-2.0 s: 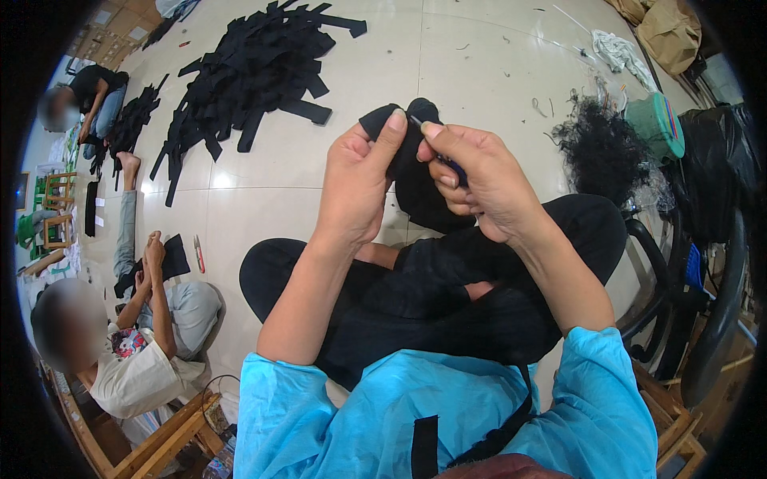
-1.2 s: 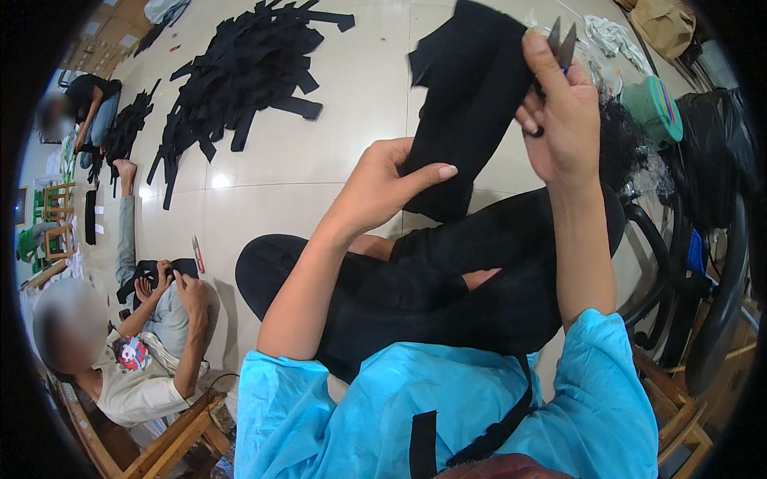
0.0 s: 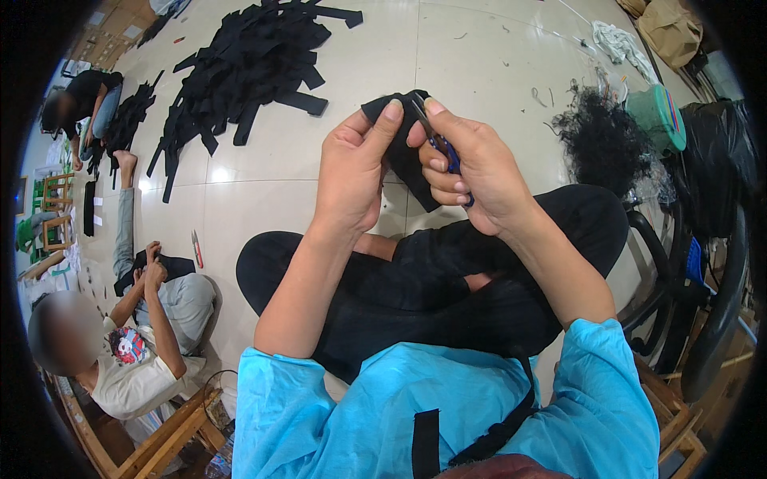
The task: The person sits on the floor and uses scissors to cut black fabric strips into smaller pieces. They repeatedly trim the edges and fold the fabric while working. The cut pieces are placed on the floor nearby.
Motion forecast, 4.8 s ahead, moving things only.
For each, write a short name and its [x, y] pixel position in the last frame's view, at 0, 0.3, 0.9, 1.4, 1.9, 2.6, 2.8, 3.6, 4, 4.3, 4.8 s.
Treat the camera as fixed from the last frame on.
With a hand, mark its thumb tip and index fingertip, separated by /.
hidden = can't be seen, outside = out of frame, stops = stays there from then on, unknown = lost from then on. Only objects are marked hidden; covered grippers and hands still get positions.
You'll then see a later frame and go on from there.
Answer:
black fabric piece: [404, 146] [406, 151] [432, 126] [457, 125] [393, 149] [398, 154] [402, 148] [429, 151] [394, 146] [397, 155] [399, 161]
blue-handled thread snips: [441, 146] [442, 148] [501, 86] [542, 73] [440, 154] [441, 150] [470, 109] [479, 87] [438, 160] stops
left hand: [396, 104]/[413, 108] [396, 106]/[415, 112] [449, 161]/[438, 128] [441, 134]/[443, 134] [382, 99]/[403, 110] [388, 103]/[410, 113] [375, 95]/[396, 106] [421, 127]/[426, 124] [388, 104]/[381, 93] [386, 101]/[381, 98] [392, 104]/[387, 96]
right hand: [438, 102]/[418, 145] [433, 108]/[420, 148] [476, 77]/[461, 87] [521, 51]/[505, 60] [430, 113]/[407, 154] [434, 111]/[418, 147] [434, 97]/[428, 100] [479, 67]/[456, 89] [427, 119]/[413, 161] [421, 120]/[410, 158] [425, 115]/[414, 154]

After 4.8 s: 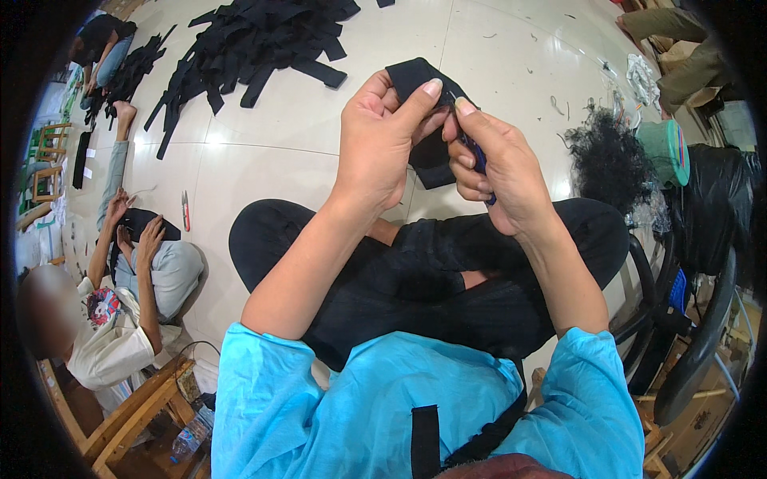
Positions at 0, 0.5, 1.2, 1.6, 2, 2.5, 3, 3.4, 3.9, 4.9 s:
black fabric piece: [430, 144] [433, 145] [449, 131] [460, 138] [463, 137] [465, 143] [405, 86] [402, 89] [410, 93] [440, 144]
blue-handled thread snips: [472, 147] [471, 148] [494, 98] [506, 104] [512, 101] [529, 104] [492, 127] [459, 148] [465, 147] hidden
left hand: [436, 85]/[428, 76] [441, 85]/[431, 81] [455, 98]/[441, 73] [458, 117]/[451, 84] [467, 116]/[463, 106] [439, 89]/[448, 99] [416, 77]/[435, 80] [426, 84]/[444, 94] [434, 91]/[448, 105] [399, 63]/[437, 78]
right hand: [467, 103]/[448, 139] [468, 104]/[452, 141] [477, 93]/[467, 108] [479, 102]/[479, 106] [484, 97]/[485, 98] [502, 83]/[494, 88] [461, 113]/[437, 141] [474, 106]/[436, 138] [477, 100]/[448, 134] [462, 112]/[453, 132]

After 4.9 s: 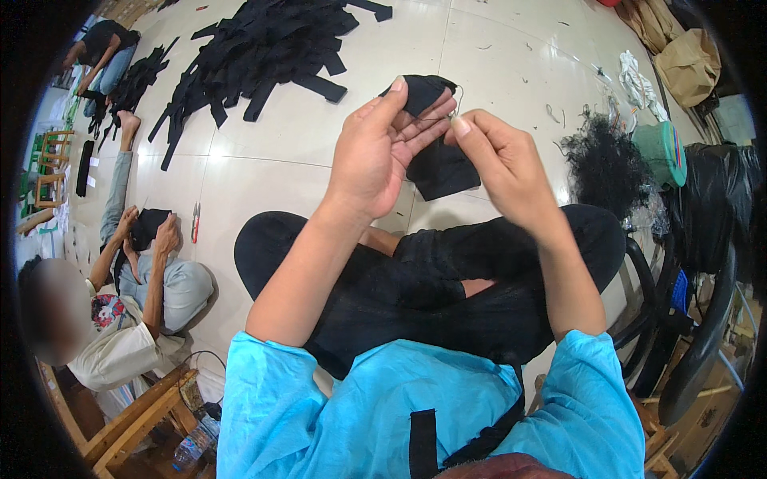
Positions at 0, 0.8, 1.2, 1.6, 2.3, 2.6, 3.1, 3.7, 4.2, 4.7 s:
black fabric piece: [436, 156] [448, 120] [449, 119] [449, 119] [437, 147] [439, 131] [440, 147] [423, 180] [406, 204] [414, 218]
blue-handled thread snips: hidden hidden hidden hidden [520, 119] [493, 125] [510, 153] [515, 244] [493, 166] hidden
left hand: [396, 79]/[432, 93] [429, 96]/[459, 122] [430, 95]/[458, 120] [431, 97]/[460, 118] [398, 87]/[421, 97] [392, 98]/[413, 102] [411, 105]/[464, 147] [409, 99]/[415, 103] [400, 97]/[403, 110] [366, 163]/[377, 156]
right hand: [456, 125]/[449, 145] [451, 150]/[452, 163] [453, 149]/[458, 162] [454, 153]/[459, 171] [478, 130]/[483, 107] [448, 140]/[468, 107] [474, 177]/[478, 169] [513, 305]/[492, 294] [480, 131]/[493, 126] [440, 204]/[414, 181]

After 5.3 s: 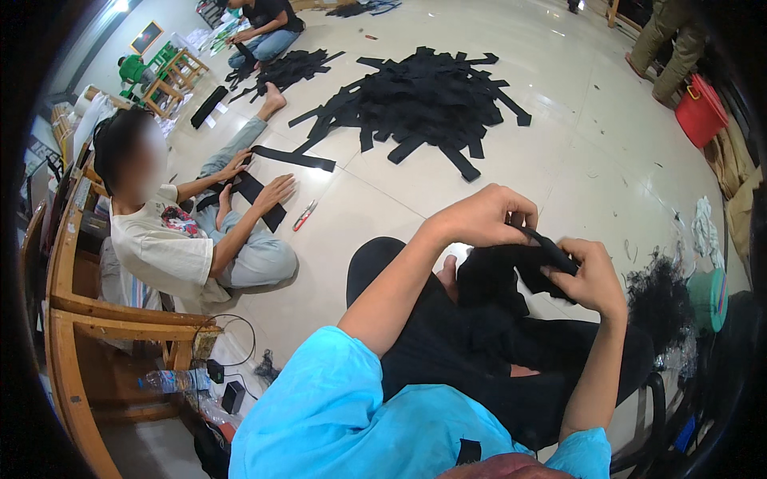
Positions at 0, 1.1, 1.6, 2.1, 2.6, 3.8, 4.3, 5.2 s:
black fabric piece: [497, 269] [546, 253] [547, 253] [552, 255] [552, 255] [557, 257] [559, 259] [560, 266]
left hand: [531, 242]/[524, 234] [562, 202]/[563, 216] [558, 199]/[552, 211] [567, 211]/[560, 221] [569, 216]/[562, 225] [569, 217]/[563, 225] [572, 221]/[564, 230] [574, 232]/[570, 243]
right hand: [553, 277]/[558, 264] [577, 220]/[571, 222] [571, 224]/[564, 221] [573, 228]/[569, 228] [574, 231]/[569, 232] [576, 232]/[572, 230] [583, 234]/[576, 236] [598, 226]/[591, 226]

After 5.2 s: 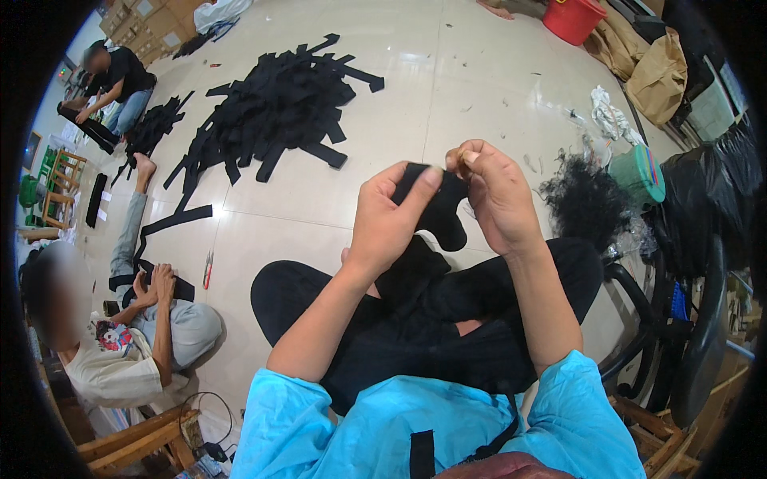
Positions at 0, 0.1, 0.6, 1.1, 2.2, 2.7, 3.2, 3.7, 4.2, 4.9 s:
black fabric piece: [439, 213] [434, 217] [429, 242] [423, 250] [424, 255] [442, 265] [430, 267] [467, 237] [451, 252] [429, 259]
left hand: [437, 172]/[442, 185] [446, 187]/[444, 190] [460, 202]/[454, 203] [462, 211]/[455, 210] [460, 215]/[456, 209] [480, 233]/[480, 222] [471, 235]/[470, 223] [471, 256]/[475, 235] [443, 277]/[442, 257] [438, 236]/[429, 232]
right hand: [465, 155]/[457, 158] [464, 156]/[457, 161] [525, 127]/[521, 130] [580, 126]/[577, 128] [516, 175]/[518, 172] [613, 129]/[605, 157] [486, 224]/[500, 226] [513, 205]/[545, 225] [661, 151]/[676, 169] [716, 202]/[708, 193]

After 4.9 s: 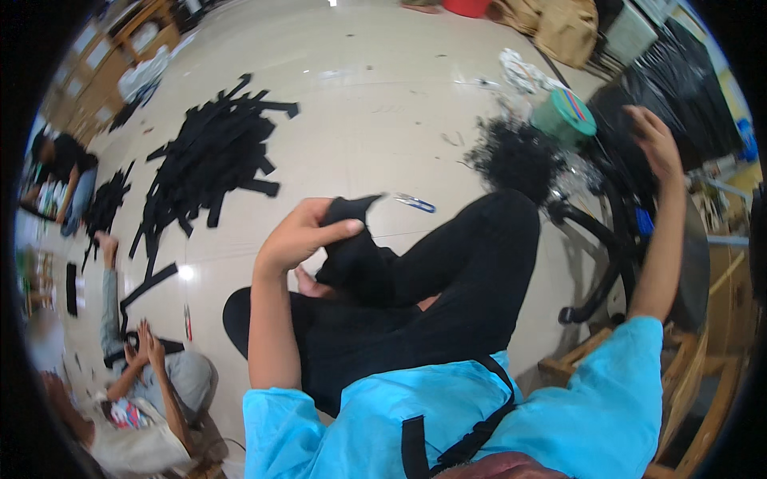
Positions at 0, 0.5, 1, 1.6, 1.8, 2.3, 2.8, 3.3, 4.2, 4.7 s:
black fabric piece: [357, 254] [367, 234] [361, 238] [366, 249] [359, 256] [380, 240] [387, 228] [371, 217] [366, 243] [364, 243]
left hand: [356, 231]/[352, 230] [347, 199]/[347, 203] [349, 207]/[349, 209] [369, 214]/[364, 214] [375, 214]/[372, 215] [345, 207]/[372, 200] [364, 200]/[380, 180] [347, 200]/[347, 172] [361, 194]/[372, 188] [365, 201]/[374, 191]
right hand: [637, 111]/[626, 107] [533, 170]/[531, 166] [559, 149]/[558, 148] [477, 136]/[472, 123] [384, 245]/[368, 200] [389, 178]/[369, 184] [406, 161]/[385, 160] [395, 170]/[385, 163] [388, 214]/[383, 207] [388, 208]/[384, 209]

